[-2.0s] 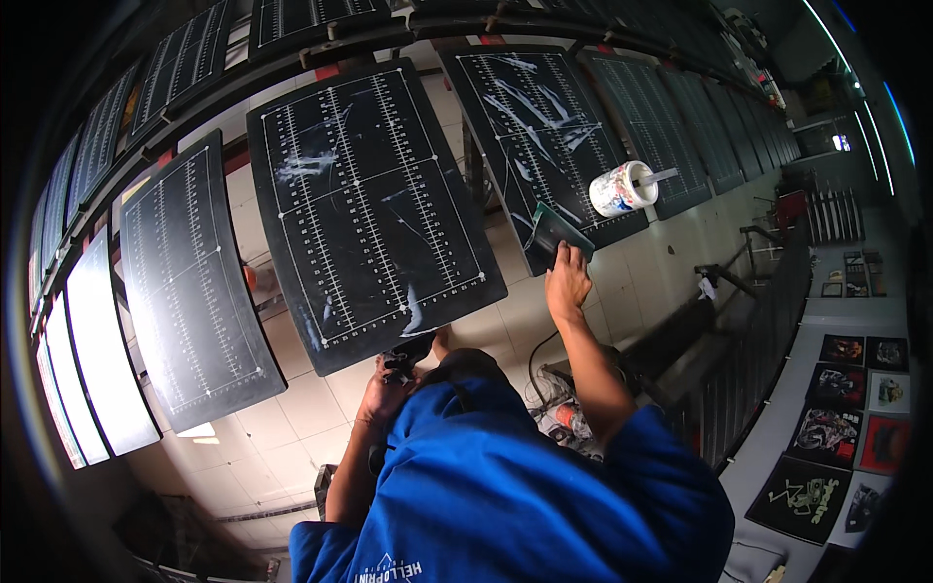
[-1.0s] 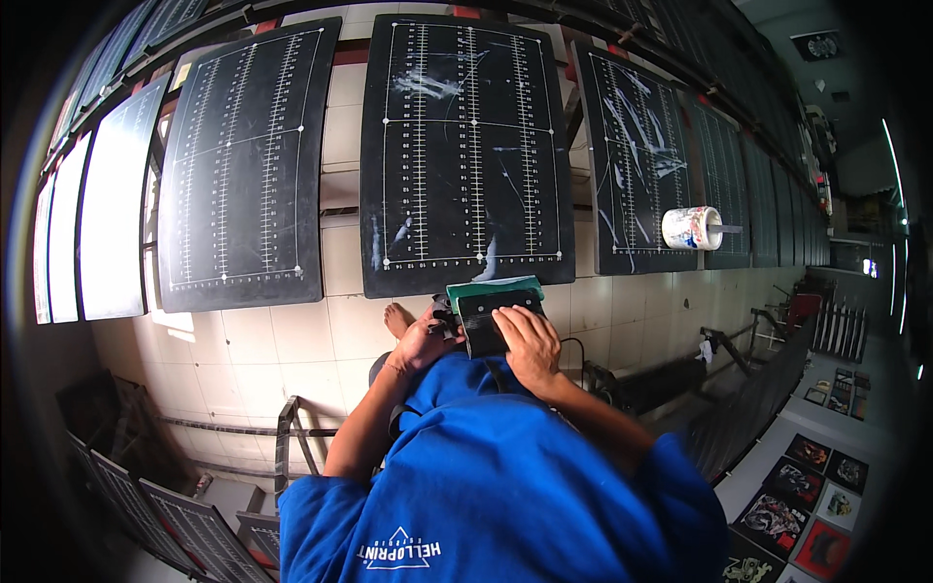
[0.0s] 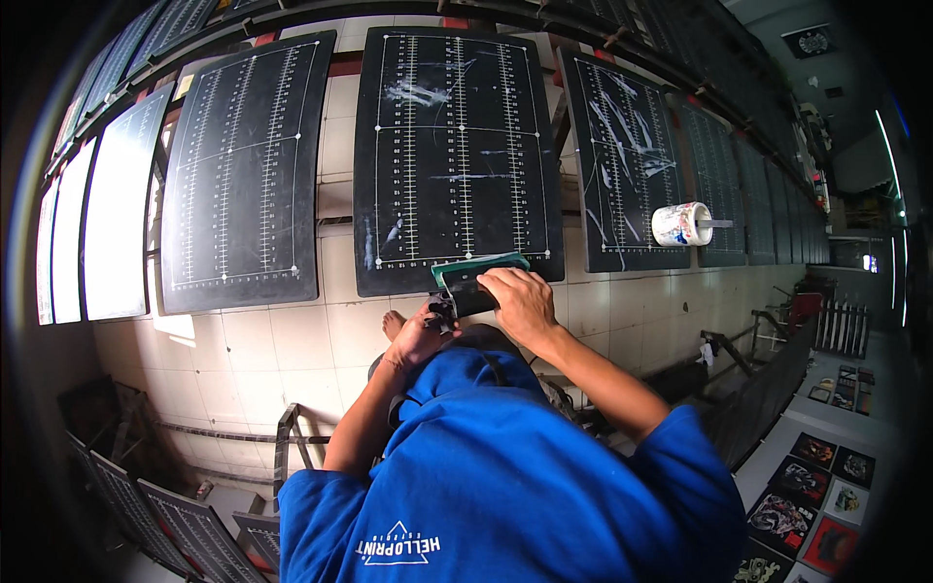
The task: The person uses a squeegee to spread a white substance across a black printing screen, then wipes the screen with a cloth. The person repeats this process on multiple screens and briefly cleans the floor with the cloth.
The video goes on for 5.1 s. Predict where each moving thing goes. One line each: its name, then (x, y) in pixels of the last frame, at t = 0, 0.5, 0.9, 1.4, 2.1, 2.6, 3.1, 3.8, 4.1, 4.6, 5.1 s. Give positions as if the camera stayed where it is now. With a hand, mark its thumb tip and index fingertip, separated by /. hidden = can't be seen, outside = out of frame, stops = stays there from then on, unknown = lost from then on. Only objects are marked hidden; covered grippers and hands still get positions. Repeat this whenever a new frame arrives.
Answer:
green-bladed squeegee with black handle: (478, 286) (489, 298) (596, 232) (638, 273) (721, 243) (745, 233) (697, 207) (603, 117) (254, 334) (183, 347) (200, 310)
dark gray cloth: (440, 315) (451, 309) (449, 305) (440, 309) (440, 318) (434, 331) (416, 347) (360, 378) (307, 411) (221, 407) (210, 366)
left hand: (439, 314)/(450, 299) (442, 307)/(456, 303) (430, 314)/(442, 304) (444, 329)/(442, 319) (452, 358)/(437, 358) (447, 369)/(432, 374) (438, 379)/(425, 385) (357, 397)/(354, 389) (306, 422)/(304, 415) (219, 413)/(218, 410) (212, 371)/(211, 368)
right hand: (499, 293)/(486, 280) (524, 299)/(508, 284) (604, 250)/(601, 242) (631, 300)/(643, 275) (730, 246)/(720, 250) (744, 240)/(754, 241) (707, 224)/(711, 210) (632, 148)/(602, 125) (273, 345)/(259, 324) (186, 352)/(186, 344) (201, 313)/(202, 305)

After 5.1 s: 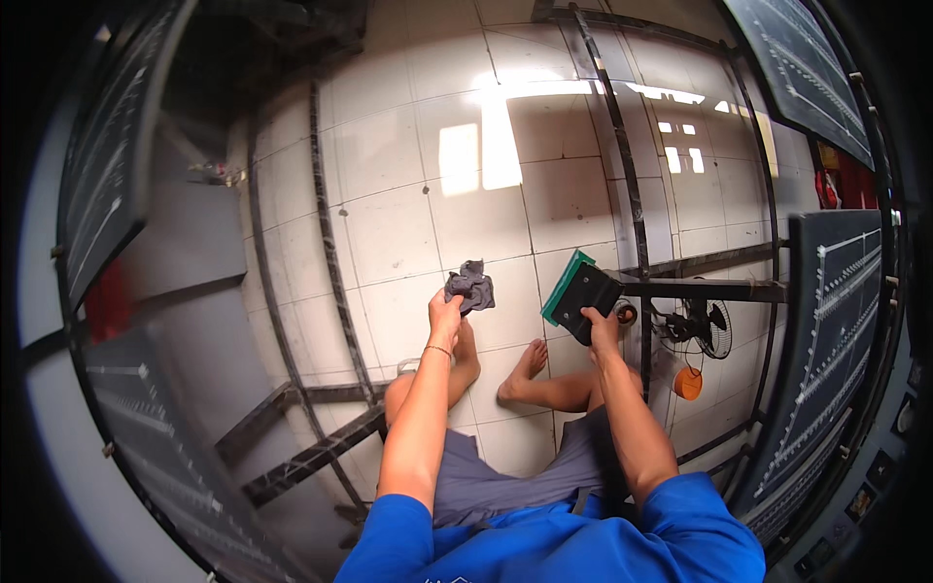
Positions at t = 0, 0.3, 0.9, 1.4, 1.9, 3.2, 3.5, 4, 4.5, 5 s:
green-bladed squeegee with black handle: (580, 297) (591, 283) (639, 316) (635, 319) (636, 325) (529, 441) (530, 566) outside (580, 545) (627, 506)
dark gray cloth: (469, 287) (487, 222) (572, 209) (585, 236) (563, 184) hidden hidden hidden hidden (605, 421)
left hand: (462, 296)/(463, 287) (481, 229)/(481, 219) (572, 224)/(577, 210) (584, 249)/(590, 242) (561, 183)/(566, 177) (501, 412)/(495, 392) (475, 479)/(477, 460) (502, 539)/(505, 525) (543, 505)/(548, 499) (601, 427)/(607, 420)
right hand: (582, 311)/(586, 298) (597, 297)/(602, 284) (642, 329)/(647, 317) (635, 331)/(645, 320) (640, 342)/(643, 329) (552, 457)/(530, 437) (544, 576)/(528, 560) outside (582, 554)/(575, 545) (628, 517)/(627, 506)

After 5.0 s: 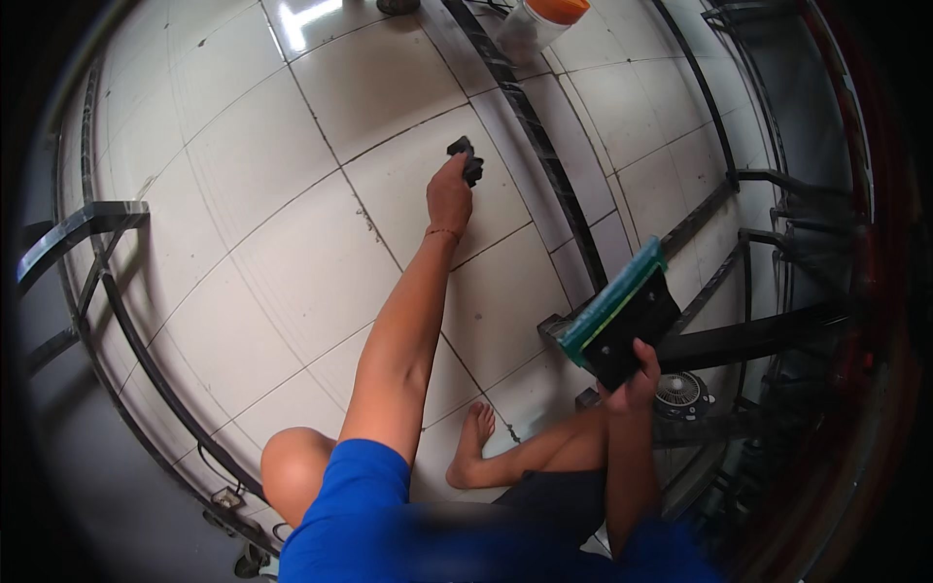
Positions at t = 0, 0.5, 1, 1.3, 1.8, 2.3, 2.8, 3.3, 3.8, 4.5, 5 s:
green-bladed squeegee with black handle: (621, 316) (659, 356) (652, 323) (666, 340) (648, 339) (650, 362) (670, 398) (636, 341) (458, 323) hidden hidden
dark gray cloth: (465, 160) (507, 211) (461, 295) (475, 320) (493, 343) (530, 369) (522, 401) (476, 278) (385, 373) hidden hidden
left hand: (464, 179)/(470, 159) (511, 220)/(512, 218) (466, 306)/(472, 288) (481, 335)/(487, 317) (487, 337)/(492, 329) (534, 379)/(537, 373) (532, 420)/(528, 415) (473, 269)/(480, 274) (359, 363)/(383, 353) unknown
right hand: (642, 344)/(620, 318) (672, 376)/(653, 354) (672, 346)/(655, 324) (680, 364)/(663, 344) (673, 363)/(652, 339) (671, 389)/(653, 366) (685, 424)/(671, 397) (666, 368)/(636, 338) (502, 363)/(469, 316) unknown

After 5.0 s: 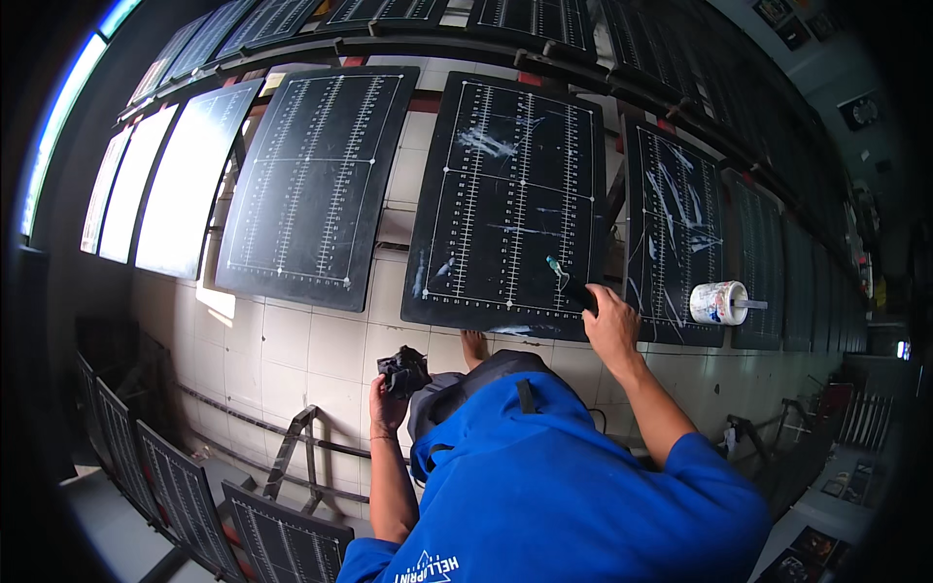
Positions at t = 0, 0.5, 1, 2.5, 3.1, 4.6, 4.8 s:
green-bladed squeegee with black handle: (574, 289) (564, 297) (461, 259) (465, 132) (441, 292) (559, 307) (575, 296)
dark gray cloth: (404, 372) (355, 384) (363, 370) (461, 350) (445, 345) (468, 340) (426, 331)
left hand: (381, 375)/(397, 364) (334, 388)/(346, 376) (347, 359)/(368, 356) (440, 331)/(459, 332) (426, 333)/(445, 332) (445, 338)/(456, 330) (415, 333)/(415, 323)
right hand: (585, 311)/(591, 286) (549, 325)/(567, 302) (455, 284)/(471, 274) (487, 144)/(477, 131) (467, 309)/(445, 289) (588, 300)/(565, 305) (602, 294)/(587, 284)

